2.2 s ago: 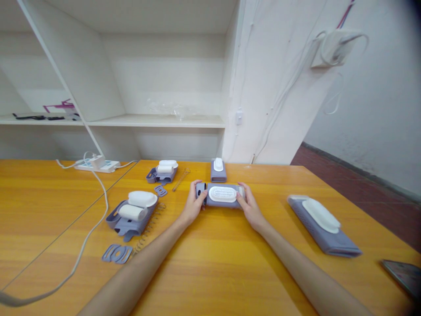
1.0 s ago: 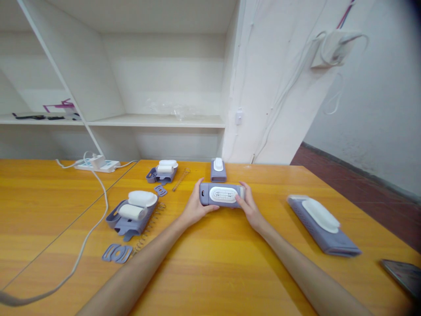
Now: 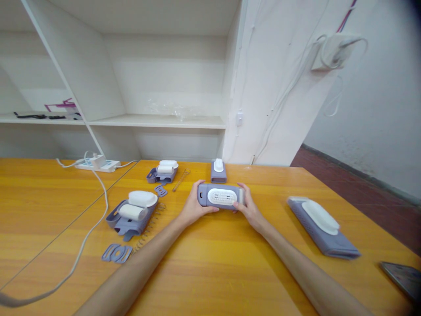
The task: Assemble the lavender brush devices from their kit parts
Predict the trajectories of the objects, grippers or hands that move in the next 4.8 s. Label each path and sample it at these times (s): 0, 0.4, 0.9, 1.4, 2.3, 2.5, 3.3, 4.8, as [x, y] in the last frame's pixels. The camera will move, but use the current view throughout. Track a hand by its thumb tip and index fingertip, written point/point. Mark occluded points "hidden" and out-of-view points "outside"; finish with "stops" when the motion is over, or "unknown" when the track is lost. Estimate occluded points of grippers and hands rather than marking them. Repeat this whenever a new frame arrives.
assembled lavender brush device: [221, 197] [225, 203] [228, 204] [230, 203] [236, 196] [244, 191] hidden [280, 174]
left hand: [218, 210]/[205, 181] [223, 217]/[211, 188] [224, 220]/[214, 191] [226, 216]/[214, 189] [230, 225]/[225, 198] [228, 221]/[226, 208] [226, 219]/[225, 209] [225, 217]/[224, 213]
right hand: [235, 202]/[238, 184] [242, 191]/[240, 194] [242, 192]/[241, 196] unknown

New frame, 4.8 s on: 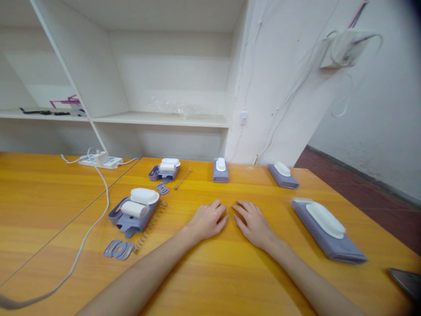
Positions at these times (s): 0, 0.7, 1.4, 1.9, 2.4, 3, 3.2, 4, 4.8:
white lint roller: [168, 168] [168, 168] [189, 188] [206, 205] [204, 212] stops
white oval brush head: [170, 162] [170, 162] [170, 162] [170, 162] [172, 161] [171, 163] [171, 162] [221, 192] [221, 192]
left hand: [228, 217]/[226, 213] [215, 187]/[212, 182] [180, 165]/[166, 158] [208, 211]/[208, 189] [189, 166]/[179, 156] [183, 167]/[174, 160] [176, 166]/[172, 160] [211, 182]/[206, 180] [176, 170]/[175, 167]

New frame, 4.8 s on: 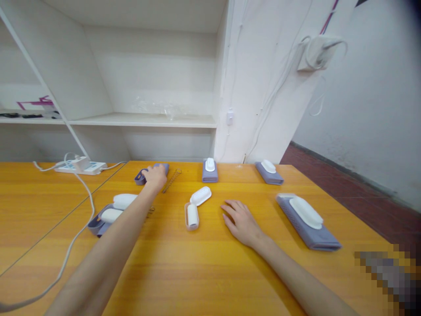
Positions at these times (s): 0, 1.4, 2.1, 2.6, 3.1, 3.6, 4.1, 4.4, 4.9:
white lint roller: [192, 215] [192, 215] [192, 207] [216, 212] [244, 218] [241, 218] [235, 198] [236, 196] [232, 194]
clear plastic cover: [191, 218] [191, 218] [192, 208] [231, 191] [216, 194] [203, 197] [187, 203] [181, 207] [181, 207]
lavender housing with keyhole slots: [159, 172] [218, 208] [214, 217] [214, 217] [214, 217] [214, 217] [214, 217] [213, 215] [209, 207]
left hand: [163, 173]/[162, 170] [231, 225]/[231, 214] [192, 193]/[196, 198] [230, 202]/[241, 191] [238, 208]/[243, 204] [205, 206]/[201, 201] [192, 210]/[190, 204] [233, 234]/[219, 216] [213, 222]/[211, 210]
right hand: [227, 215]/[221, 207] [230, 205]/[229, 199] [230, 206]/[229, 199] [242, 196]/[228, 200] [237, 198]/[235, 204] [239, 196]/[229, 199] [238, 197]/[232, 192] [235, 195]/[237, 189] [230, 190]/[233, 186]

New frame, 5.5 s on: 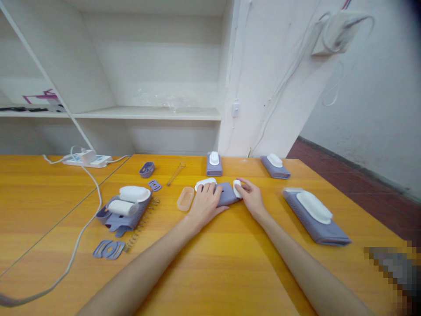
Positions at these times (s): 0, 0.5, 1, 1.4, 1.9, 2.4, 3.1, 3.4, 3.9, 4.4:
white lint roller: [237, 189] [237, 188] [236, 189] [236, 190] [236, 190] [232, 183] [233, 192] [231, 188] [230, 185] [229, 183]
lavender housing with keyhole slots: [222, 195] [224, 193] [221, 192] [222, 193] [222, 193] [220, 191] [222, 197] [224, 198] [229, 203] [227, 201]
left hand: [228, 208]/[222, 190] [227, 207]/[223, 188] [226, 204]/[222, 186] [226, 204]/[223, 185] [224, 203]/[222, 184] [226, 201]/[219, 181] [229, 207]/[223, 191] [230, 207]/[225, 192] [225, 206]/[228, 198] [209, 197]/[214, 186]
right hand: [236, 184]/[236, 179] [235, 186]/[233, 181] [225, 197]/[233, 179] [225, 198]/[231, 182] [224, 198]/[231, 180] [233, 191]/[232, 184] [252, 182]/[244, 184] [243, 186]/[236, 191] [238, 188]/[232, 193] [235, 189]/[231, 188]

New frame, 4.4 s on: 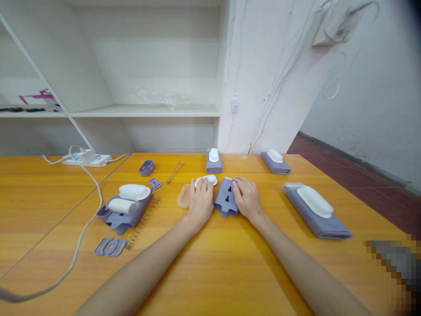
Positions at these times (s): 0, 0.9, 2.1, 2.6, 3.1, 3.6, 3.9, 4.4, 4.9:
white oval brush head: [207, 182] [210, 187] [213, 184] [222, 188] [222, 185] [219, 187] stops
left hand: [208, 194]/[214, 183] [216, 192]/[215, 185] [217, 188]/[214, 176] [220, 193]/[222, 185] [224, 195]/[213, 181] [223, 195]/[211, 179] [217, 191]/[210, 179] stops
right hand: [234, 185]/[230, 184] [235, 185]/[232, 184] [231, 186]/[230, 185] [229, 192]/[229, 176] [228, 193]/[227, 179] [226, 193]/[223, 180] [224, 194]/[225, 177] [225, 194]/[226, 178] [223, 194]/[224, 182]

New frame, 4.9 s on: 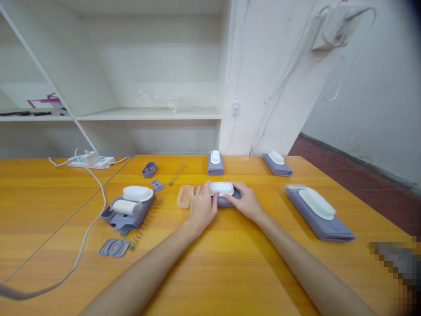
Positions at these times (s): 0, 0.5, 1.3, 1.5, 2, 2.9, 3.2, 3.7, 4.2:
left hand: [217, 193]/[213, 182] [216, 193]/[214, 182] [224, 198]/[209, 185] [222, 198]/[208, 185] [220, 195]/[208, 183] [224, 200]/[210, 186] stops

